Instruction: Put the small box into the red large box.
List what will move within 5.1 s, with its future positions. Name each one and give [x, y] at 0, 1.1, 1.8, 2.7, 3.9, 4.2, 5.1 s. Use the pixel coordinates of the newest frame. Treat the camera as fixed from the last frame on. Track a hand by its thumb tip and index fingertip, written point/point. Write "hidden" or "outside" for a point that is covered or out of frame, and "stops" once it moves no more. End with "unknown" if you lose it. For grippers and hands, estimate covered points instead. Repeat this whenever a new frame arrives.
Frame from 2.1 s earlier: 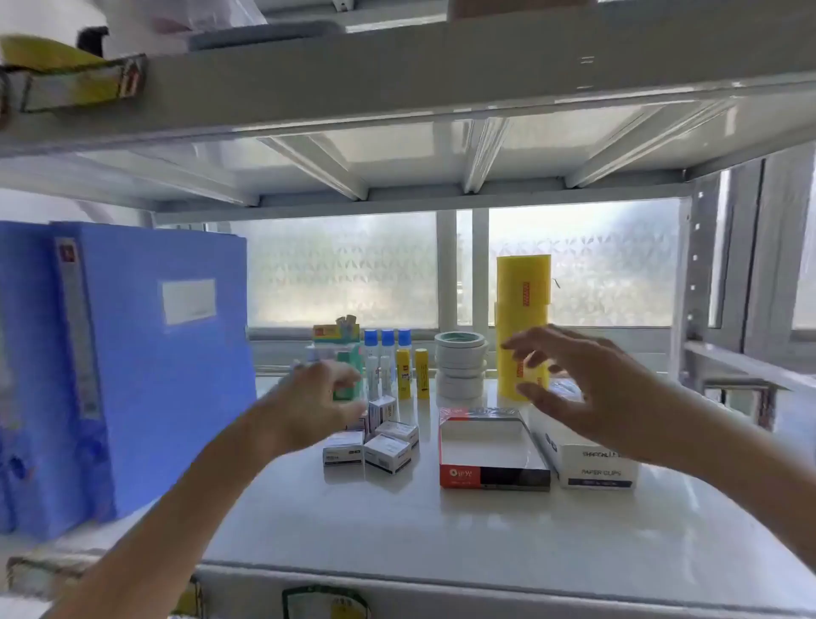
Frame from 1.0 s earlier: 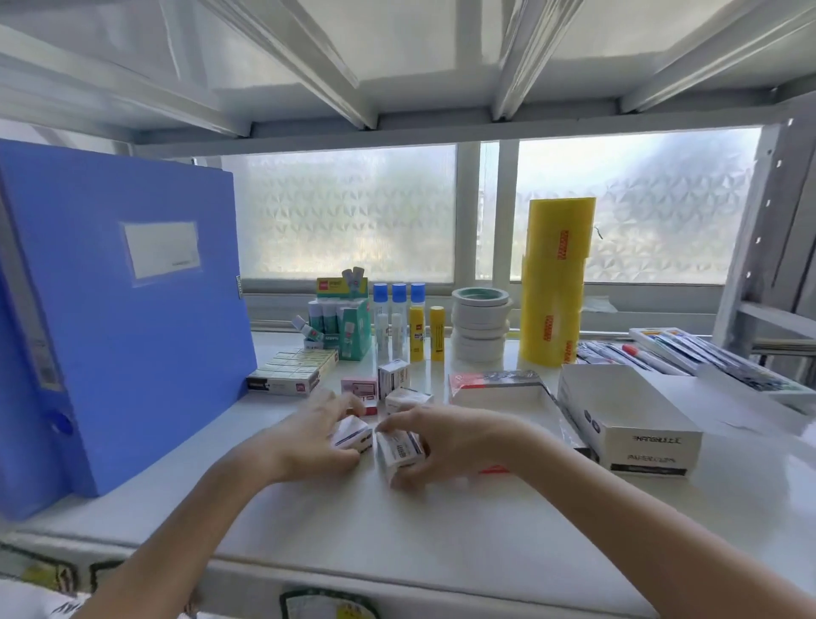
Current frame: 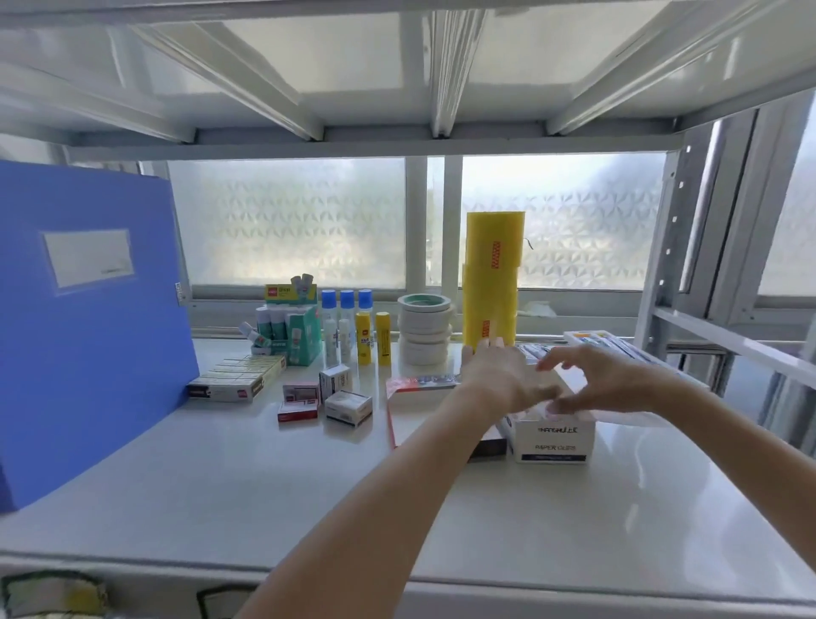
small white paper clip box: [348, 408] [533, 387] hidden hidden hidden hidden hidden
small white paper clip box: [335, 382] [515, 376] hidden hidden hidden hidden hidden
small red staple box: [297, 412] [297, 412] [296, 410] [452, 423] [428, 431] [430, 431] hidden
small red staple box: [301, 393] [301, 393] [297, 391] [421, 428] [408, 431] stops
left hand: [555, 383]/[510, 363] [523, 375]/[518, 377] [296, 398]/[301, 386] [428, 409]/[424, 395] [413, 440]/[418, 412] [415, 441]/[417, 412] [415, 438]/[413, 390]
right hand: [549, 408]/[535, 376] [525, 384]/[532, 382] [304, 426]/[298, 403] [446, 425]/[450, 395] [428, 446]/[427, 416] [429, 441]/[426, 412] [417, 442]/[420, 433]

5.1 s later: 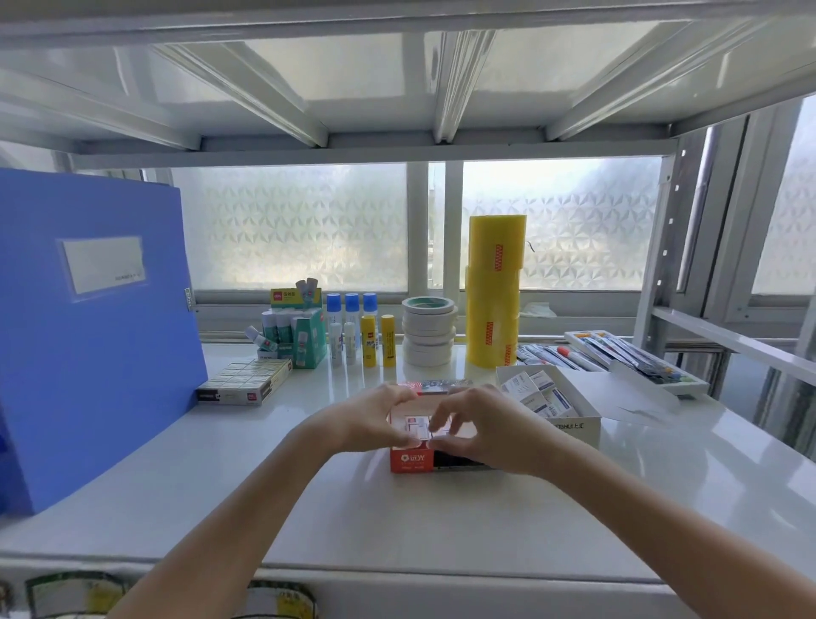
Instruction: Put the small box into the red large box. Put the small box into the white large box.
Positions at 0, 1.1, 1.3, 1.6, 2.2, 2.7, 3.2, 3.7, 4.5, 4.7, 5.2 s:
left hand: [425, 437]/[421, 390] [411, 436]/[407, 413] [416, 437]/[411, 412] [417, 436]/[412, 411] [545, 387]/[516, 371] [552, 408]/[539, 379] [542, 389]/[524, 359] [542, 380]/[524, 354] [539, 390]/[520, 357] [540, 389]/[522, 359] [540, 401]/[525, 371]
right hand: [428, 441]/[430, 432] [430, 441]/[424, 413] [431, 440]/[429, 420] [431, 438]/[430, 421] [557, 383]/[539, 364] [544, 366]/[555, 354] [562, 415]/[560, 388] [550, 393]/[550, 389] [553, 398]/[546, 397] [532, 410]/[535, 402] [574, 390]/[573, 354]

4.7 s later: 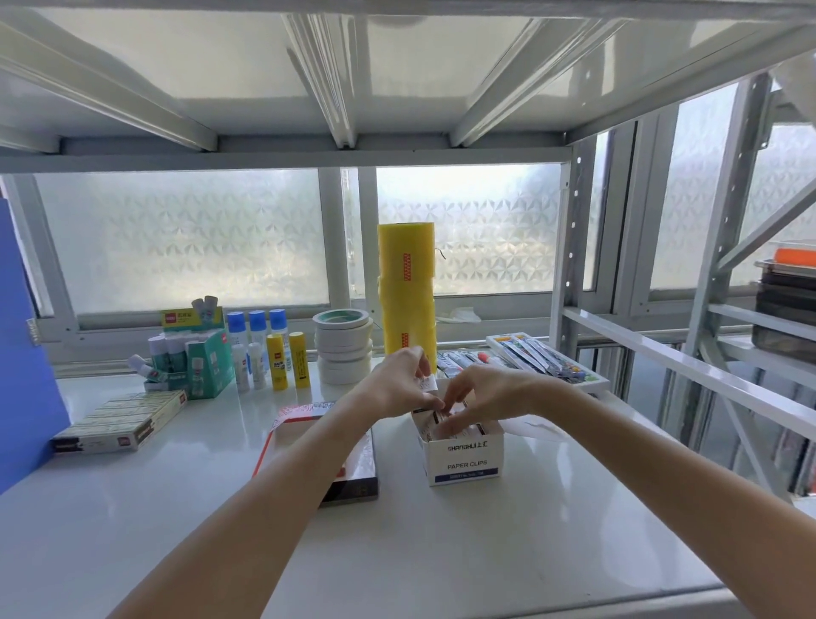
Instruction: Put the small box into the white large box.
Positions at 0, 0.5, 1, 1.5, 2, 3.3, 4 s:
large white paper clips box: [460, 447] [460, 447] [460, 447] [460, 447] [460, 447] [453, 439] [415, 452]
left hand: [446, 403]/[430, 373] [446, 417]/[432, 386] [436, 422]/[429, 410] [431, 413]/[426, 406] [429, 439]/[426, 422] [415, 422]/[411, 436] [308, 491]/[324, 486]
right hand: [434, 428]/[441, 418] [475, 404]/[476, 365] [466, 430]/[454, 390] [447, 431]/[436, 398] [480, 441]/[464, 429] [481, 419]/[477, 414] [434, 459]/[431, 445]

